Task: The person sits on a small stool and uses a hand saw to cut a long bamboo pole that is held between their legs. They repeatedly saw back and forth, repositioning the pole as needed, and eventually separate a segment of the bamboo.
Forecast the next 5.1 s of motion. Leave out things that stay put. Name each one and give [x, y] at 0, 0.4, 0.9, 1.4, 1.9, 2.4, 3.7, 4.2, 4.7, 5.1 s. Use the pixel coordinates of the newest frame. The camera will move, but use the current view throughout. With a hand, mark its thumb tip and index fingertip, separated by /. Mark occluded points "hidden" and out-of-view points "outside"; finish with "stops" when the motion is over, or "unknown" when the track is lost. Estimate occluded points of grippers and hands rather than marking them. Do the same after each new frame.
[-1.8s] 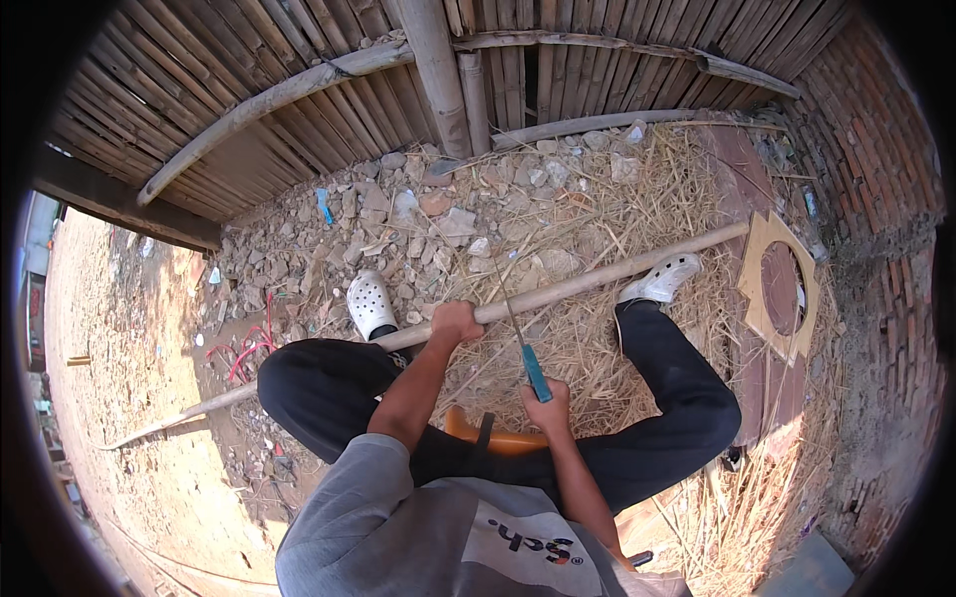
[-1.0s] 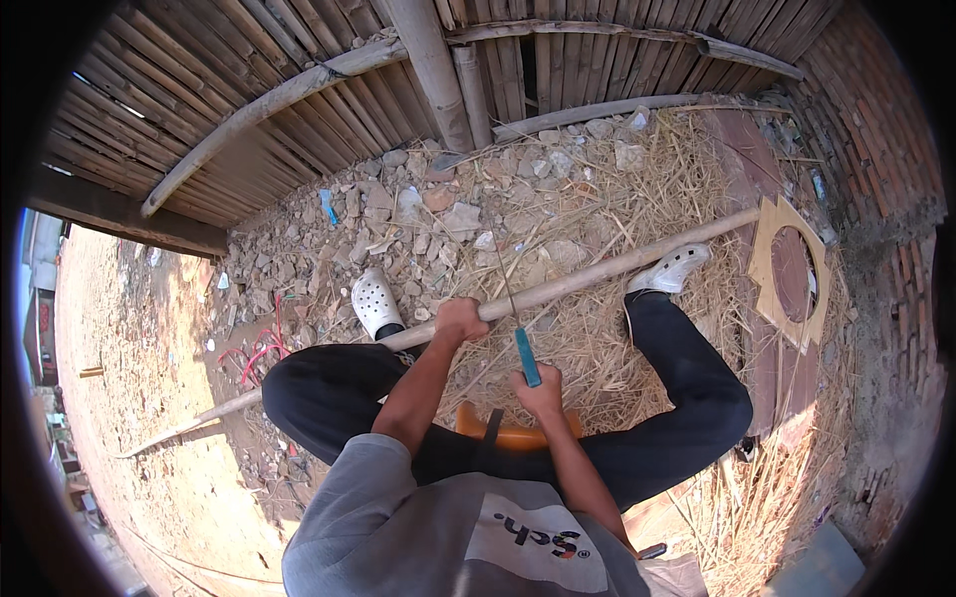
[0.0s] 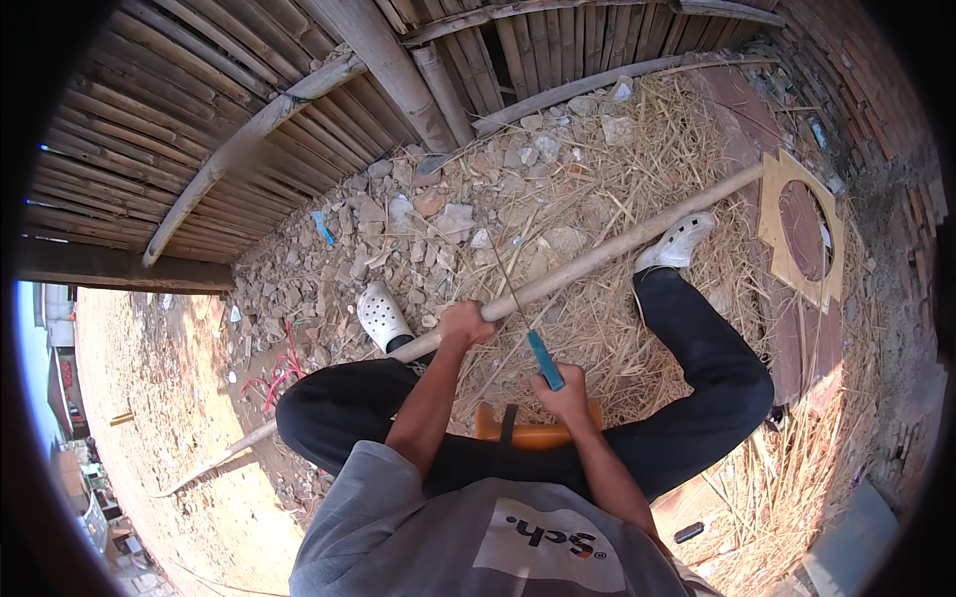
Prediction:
hand saw with teal handle: [532, 333] [541, 322] [534, 351] [509, 318] [505, 300] [536, 398] [469, 367] [486, 400] [465, 285] [500, 317]
long bamboo pole: [494, 310] [503, 301] [469, 269] [480, 303] [477, 283] [478, 299] [445, 334] [442, 311] [449, 290] [474, 289]
left hand: [486, 326]/[479, 314] [498, 313]/[490, 304] [467, 283]/[459, 275] [477, 316]/[466, 306] [471, 299]/[464, 291] [474, 309]/[466, 299] [439, 348]/[434, 339] [432, 330]/[430, 319] [442, 303]/[440, 295] [462, 296]/[448, 288]
right hand: [537, 397]/[543, 398] [550, 374]/[560, 382] [530, 381]/[539, 387] [515, 379]/[525, 384] [511, 358]/[522, 367] [532, 417]/[543, 424] [483, 428]/[494, 437] [481, 418]/[492, 427] [476, 348]/[485, 357] [501, 374]/[512, 381]

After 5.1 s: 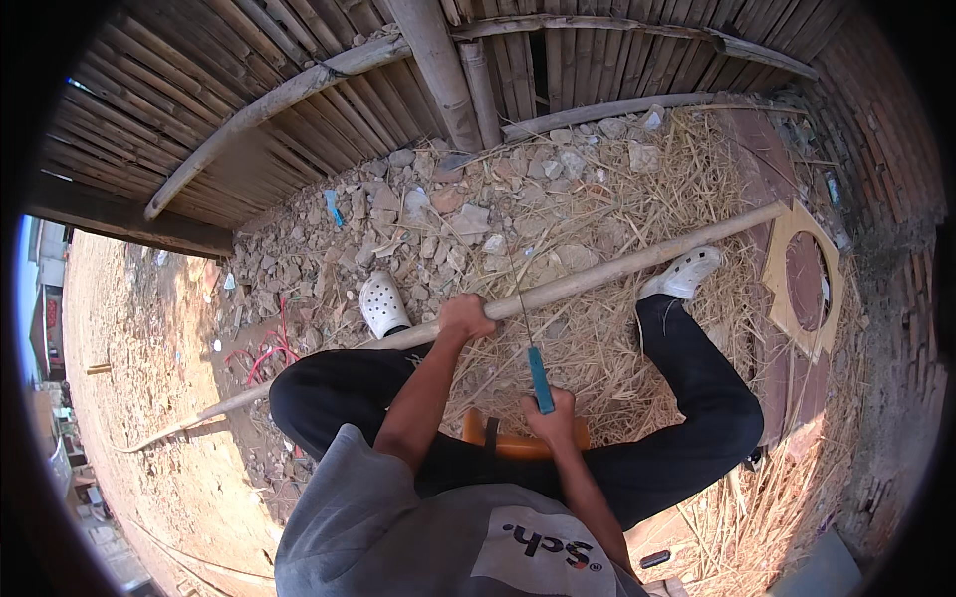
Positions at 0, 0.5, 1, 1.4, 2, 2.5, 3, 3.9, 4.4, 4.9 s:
hand saw with teal handle: [533, 348] [535, 408] [516, 338] [495, 337] [513, 414] [490, 338] [506, 410] [537, 361] [580, 438] [592, 403]
long bamboo pole: [497, 309] [489, 309] [483, 324] [468, 326] [466, 346] [466, 338] [442, 299] [499, 328] [507, 327] [505, 321]
left hand: [485, 316]/[469, 304] [476, 333]/[470, 321] [472, 343]/[466, 329] [460, 345]/[455, 331] [454, 363]/[452, 348] [461, 357]/[456, 342] [438, 320]/[433, 309] [491, 336]/[484, 324] [490, 345]/[488, 331] [497, 340]/[489, 323]
right hand: [529, 408]/[539, 416] [529, 434]/[536, 440] [519, 421]/[528, 430] [498, 400]/[507, 410] [504, 450]/[515, 457] [494, 398]/[501, 409] [501, 438]/[512, 448] [537, 410]/[546, 420] [574, 484]/[585, 488] [602, 457]/[606, 459]

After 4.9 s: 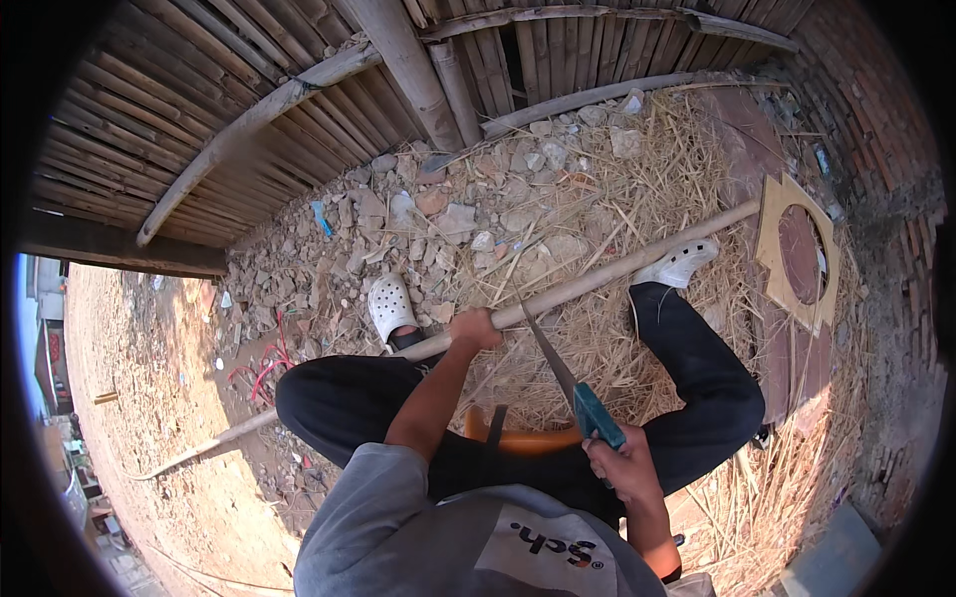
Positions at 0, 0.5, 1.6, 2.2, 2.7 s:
hand saw with teal handle: [575, 391] [517, 396] [530, 393] [416, 245] [730, 290]
long bamboo pole: [502, 318] [476, 326] [484, 320] [456, 363] [446, 336]
left hand: [494, 336]/[487, 320] [464, 338]/[462, 324] [471, 334]/[466, 323] [440, 375]/[438, 363] [434, 356]/[436, 338]
right hand: [586, 444]/[590, 446] [529, 458]/[538, 453] [531, 455]/[535, 454] [385, 160]/[389, 164] [814, 366]/[810, 351]

